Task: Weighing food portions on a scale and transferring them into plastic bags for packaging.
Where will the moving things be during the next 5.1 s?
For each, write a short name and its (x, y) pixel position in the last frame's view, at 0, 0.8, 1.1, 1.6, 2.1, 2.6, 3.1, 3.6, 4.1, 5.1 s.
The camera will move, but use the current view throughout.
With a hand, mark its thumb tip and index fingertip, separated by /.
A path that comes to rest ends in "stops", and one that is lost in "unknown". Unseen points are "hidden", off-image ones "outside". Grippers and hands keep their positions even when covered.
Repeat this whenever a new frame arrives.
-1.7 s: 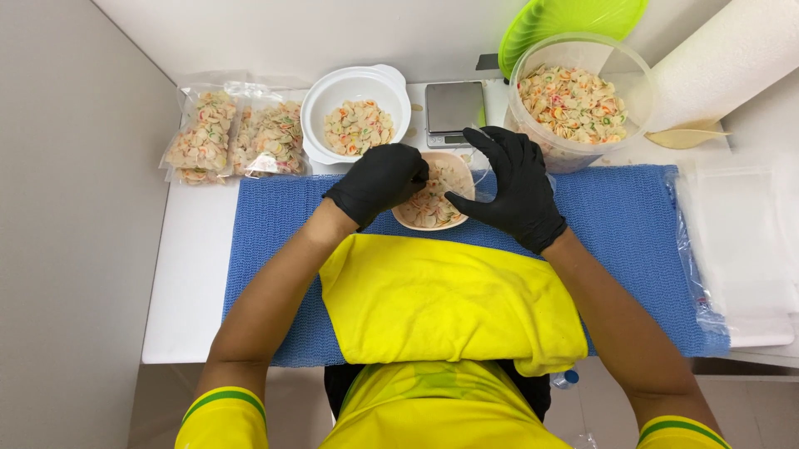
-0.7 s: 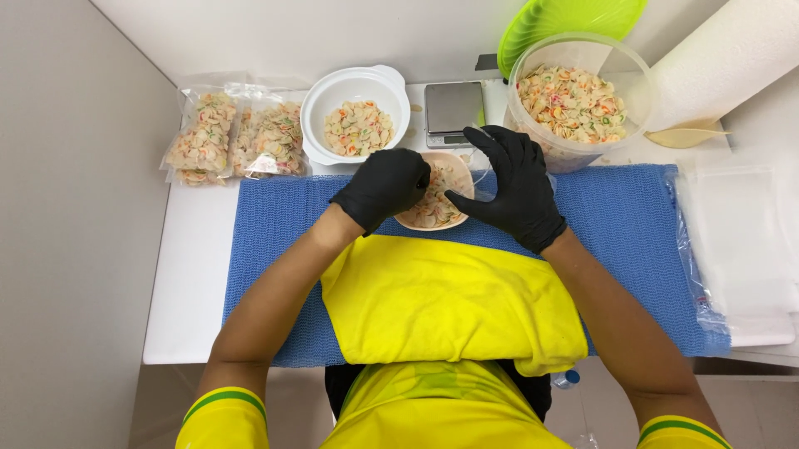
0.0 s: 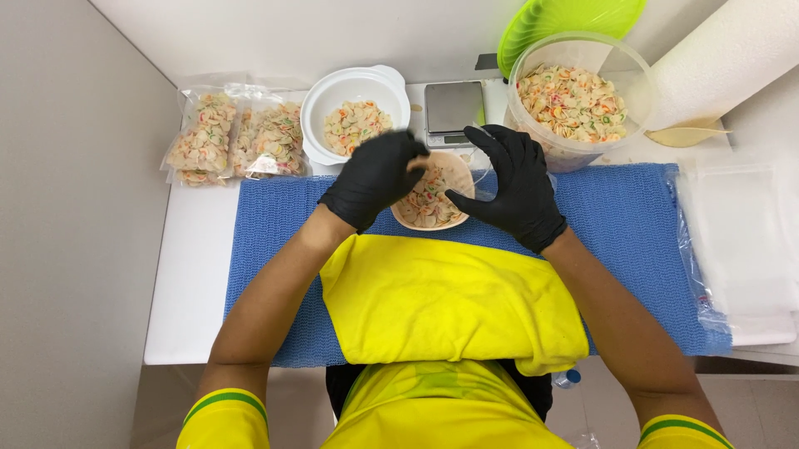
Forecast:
left hand: (427, 169)/(428, 156) (423, 168)/(431, 156) (425, 182)/(428, 172) (413, 178)/(419, 174) (419, 187)/(426, 168) (426, 189)/(425, 180) (419, 186)/(418, 181) (423, 172)/(428, 159) (423, 178)/(429, 171) (428, 168)/(432, 160)

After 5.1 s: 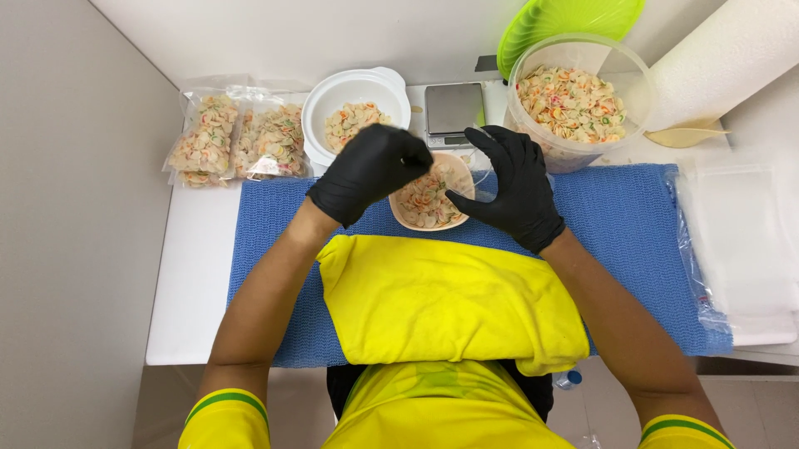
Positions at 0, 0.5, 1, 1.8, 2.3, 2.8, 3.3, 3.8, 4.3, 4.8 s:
left hand: (427, 169)/(431, 161) (431, 199)/(432, 188) (452, 151)/(456, 140) (422, 205)/(431, 190) (436, 173)/(444, 161) (422, 196)/(434, 187) (418, 186)/(423, 179) (421, 178)/(429, 169) (436, 171)/(440, 158) (434, 198)/(435, 185)

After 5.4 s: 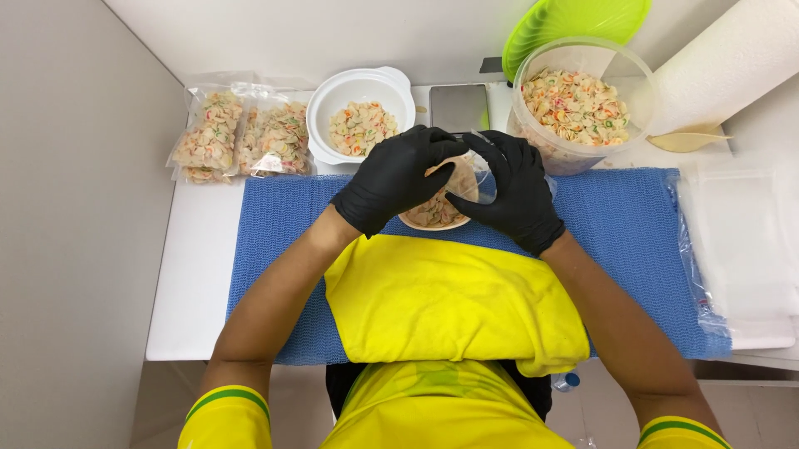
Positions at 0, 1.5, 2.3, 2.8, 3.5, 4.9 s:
left hand: (452, 168)/(462, 153) (423, 184)/(432, 179) (428, 189)/(435, 184) (452, 162)/(457, 151) (427, 190)/(437, 178) (428, 184)/(426, 176)

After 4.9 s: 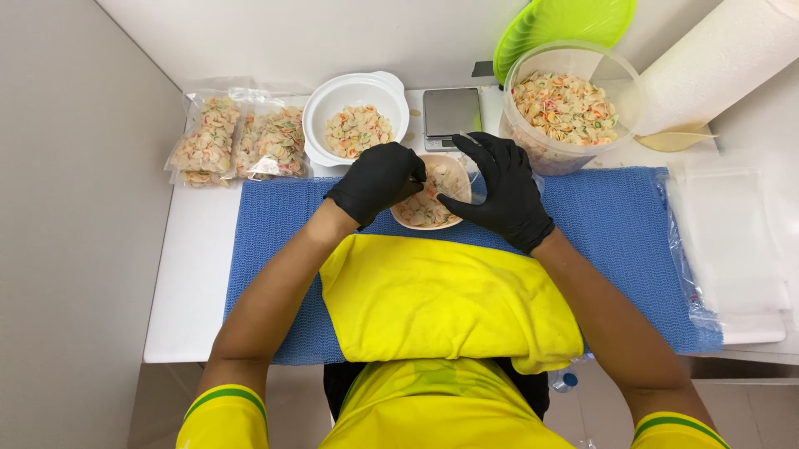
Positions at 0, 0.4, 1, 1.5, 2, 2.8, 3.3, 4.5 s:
left hand: (422, 185)/(420, 177) (412, 179)/(412, 173) (415, 209)/(419, 190) (359, 160)/(428, 120) (430, 149)/(441, 145) (416, 169)/(419, 165) (421, 193)/(421, 177) (443, 164)/(448, 153)

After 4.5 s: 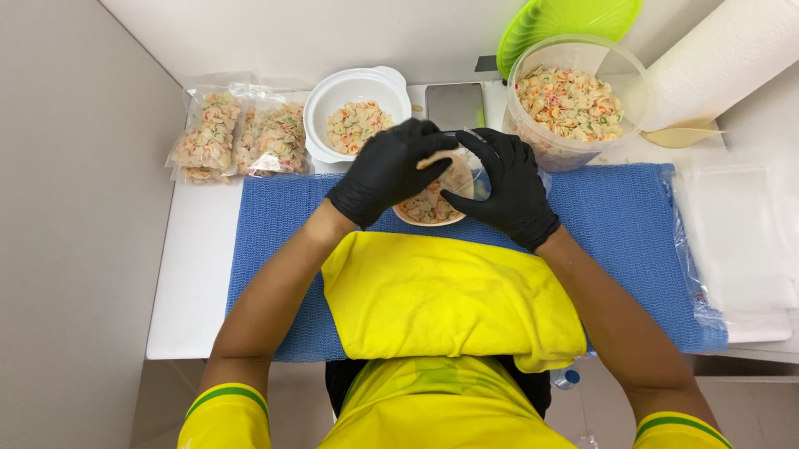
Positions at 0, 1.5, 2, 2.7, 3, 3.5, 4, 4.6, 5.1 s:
left hand: (447, 161)/(452, 149) (427, 197)/(428, 180) (426, 172)/(433, 157) (424, 187)/(421, 176) (420, 179)/(424, 167) (448, 161)/(449, 149) (422, 188)/(421, 181) (437, 146)/(443, 135) (417, 184)/(423, 182)

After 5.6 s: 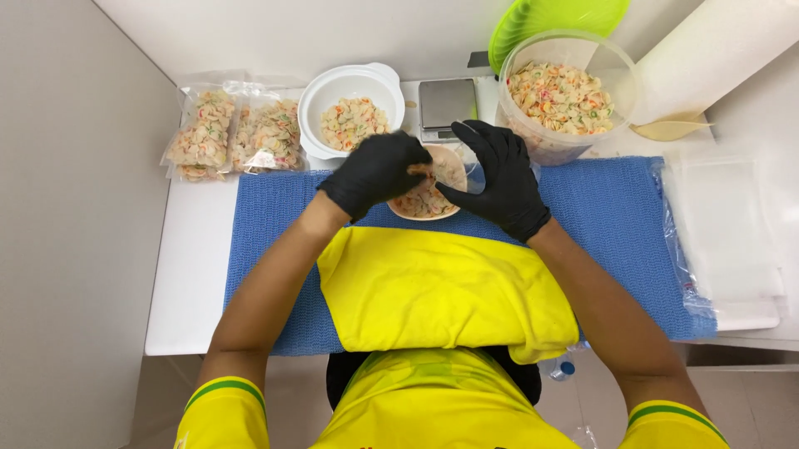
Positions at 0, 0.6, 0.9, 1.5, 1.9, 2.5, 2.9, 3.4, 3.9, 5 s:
left hand: (426, 177)/(429, 165) (428, 160)/(427, 151) (420, 151)/(421, 144) (416, 171)/(417, 164) (425, 146)/(427, 143) (417, 189)/(422, 180) (413, 172)/(419, 161) (411, 162)/(417, 150) (418, 170)/(421, 158) (428, 187)/(424, 170)
right hand: (438, 189)/(454, 125) (438, 189)/(451, 126) (437, 187)/(455, 123) (436, 189)/(452, 126) (438, 189)/(451, 127) (437, 189)/(453, 126) (437, 187)/(451, 126) (437, 190)/(451, 127) (448, 175)/(469, 118) (441, 180)/(460, 121)

